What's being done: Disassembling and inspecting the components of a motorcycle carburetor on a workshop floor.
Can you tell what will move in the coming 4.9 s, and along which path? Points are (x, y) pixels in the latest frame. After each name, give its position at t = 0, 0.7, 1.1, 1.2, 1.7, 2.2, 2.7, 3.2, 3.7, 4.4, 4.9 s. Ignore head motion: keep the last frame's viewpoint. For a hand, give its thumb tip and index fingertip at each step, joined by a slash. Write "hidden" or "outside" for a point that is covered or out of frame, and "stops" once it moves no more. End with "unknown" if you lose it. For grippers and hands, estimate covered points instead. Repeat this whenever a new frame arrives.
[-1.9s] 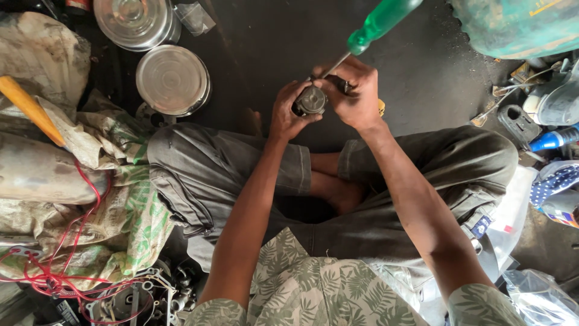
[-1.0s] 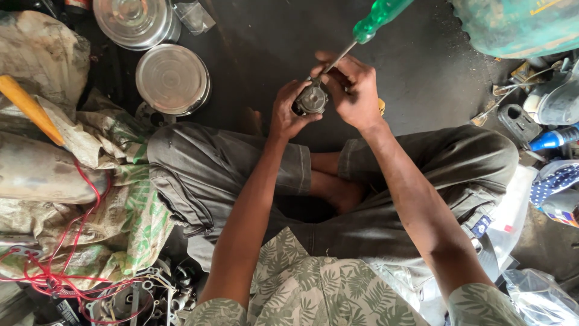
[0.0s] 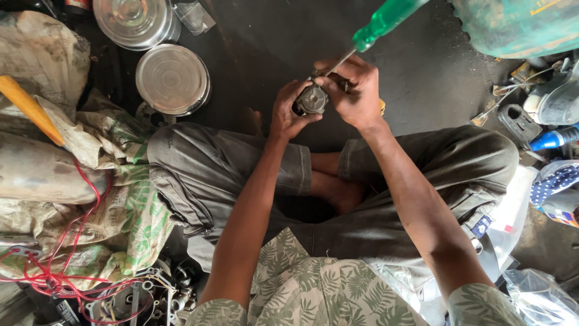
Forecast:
green-handled screwdriver: (348, 55) (379, 32) (332, 75) (327, 81) (312, 95) stops
right hand: (318, 79)/(319, 64) (364, 66)/(362, 64) (333, 102)/(336, 94) (332, 107)/(333, 99) (330, 96)/(325, 89) (329, 96)/(329, 94) (327, 97)/(327, 92) (326, 96)/(326, 92) (326, 96)/(325, 92) (326, 96)/(328, 92) (330, 97)/(327, 92)

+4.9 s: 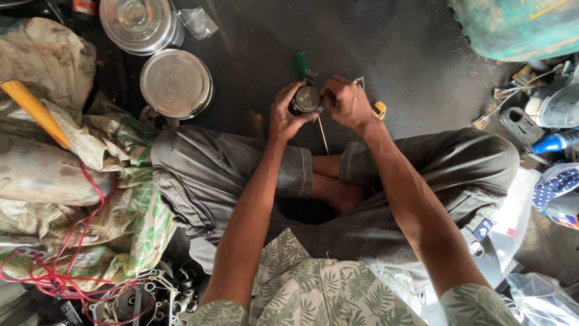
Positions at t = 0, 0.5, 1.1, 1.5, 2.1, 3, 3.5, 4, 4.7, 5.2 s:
green-handled screwdriver: (312, 98) (314, 96) (375, 13) (366, 29) (364, 31) (348, 38) (350, 37) (355, 36) (348, 45) (348, 38)
right hand: (329, 98)/(326, 94) (327, 130)/(332, 121) (352, 56)/(352, 63) (344, 65)/(345, 65) (342, 65)/(343, 64) (331, 69)/(333, 65) (332, 68)/(331, 56) (339, 68)/(336, 54) (328, 73)/(332, 61) (332, 68)/(330, 55)

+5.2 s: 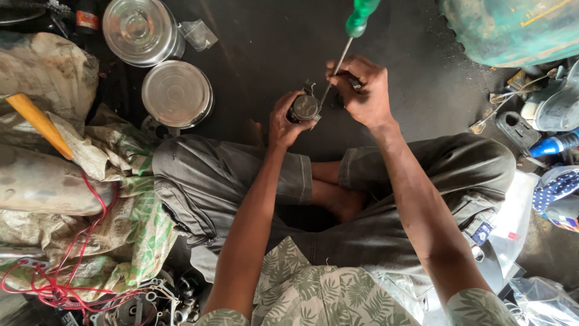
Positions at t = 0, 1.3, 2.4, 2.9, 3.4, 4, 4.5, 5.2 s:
green-handled screwdriver: (346, 48) (361, 38) (331, 77) (306, 97) stops
right hand: (331, 78)/(329, 65) (342, 75)/(337, 61) (328, 105)/(334, 101) (318, 106)/(319, 99) (312, 101)/(309, 100) (305, 117)/(302, 111) (303, 115)/(301, 109) (305, 116)/(299, 107)

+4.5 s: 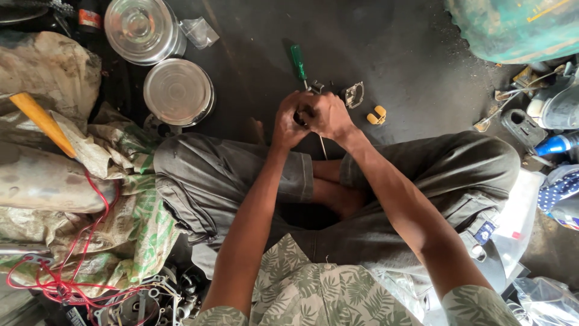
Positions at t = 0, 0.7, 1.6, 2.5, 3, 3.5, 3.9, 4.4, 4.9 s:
round metal carburetor cap: hidden hidden (310, 103) (311, 102) (312, 101) (310, 96) (333, 75) (376, 64) (379, 92)
long coil spring: hidden hidden hidden hidden (321, 102) (324, 97) (338, 83) (384, 87) (388, 106)
right hand: (304, 113)/(302, 107) (306, 113)/(300, 104) (368, 78)/(359, 78) (365, 103)/(332, 80) (318, 104)/(314, 90) (322, 94)/(318, 87) (346, 70)/(344, 63) (383, 67)/(384, 65) (384, 97)/(393, 93)

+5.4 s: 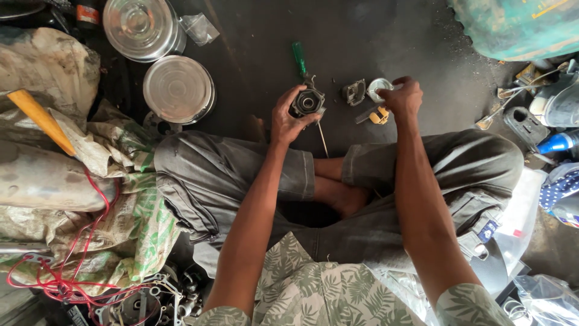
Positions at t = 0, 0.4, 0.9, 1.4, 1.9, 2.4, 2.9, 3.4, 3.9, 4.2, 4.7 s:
long coil spring: (376, 110) (356, 101) (355, 78) (327, 73) (319, 68) (315, 61) (326, 57) (323, 66) (319, 76) stops
left hand: (320, 116)/(305, 86) (321, 116)/(305, 88) (322, 117)/(297, 92) (309, 111)/(283, 91) (290, 75)/(289, 57) (293, 66)/(288, 59) (290, 69)/(289, 64) (306, 78)/(303, 63) (314, 86)/(310, 71) stops
right hand: (379, 92)/(395, 84) (363, 85)/(367, 85) (368, 74)/(368, 63) (347, 69)/(341, 59) (333, 79)/(331, 65) (322, 71)/(322, 58) (339, 61)/(338, 48) (330, 70)/(328, 58) (324, 80)/(324, 67) (319, 81)/(319, 66) (323, 82)/(319, 68)

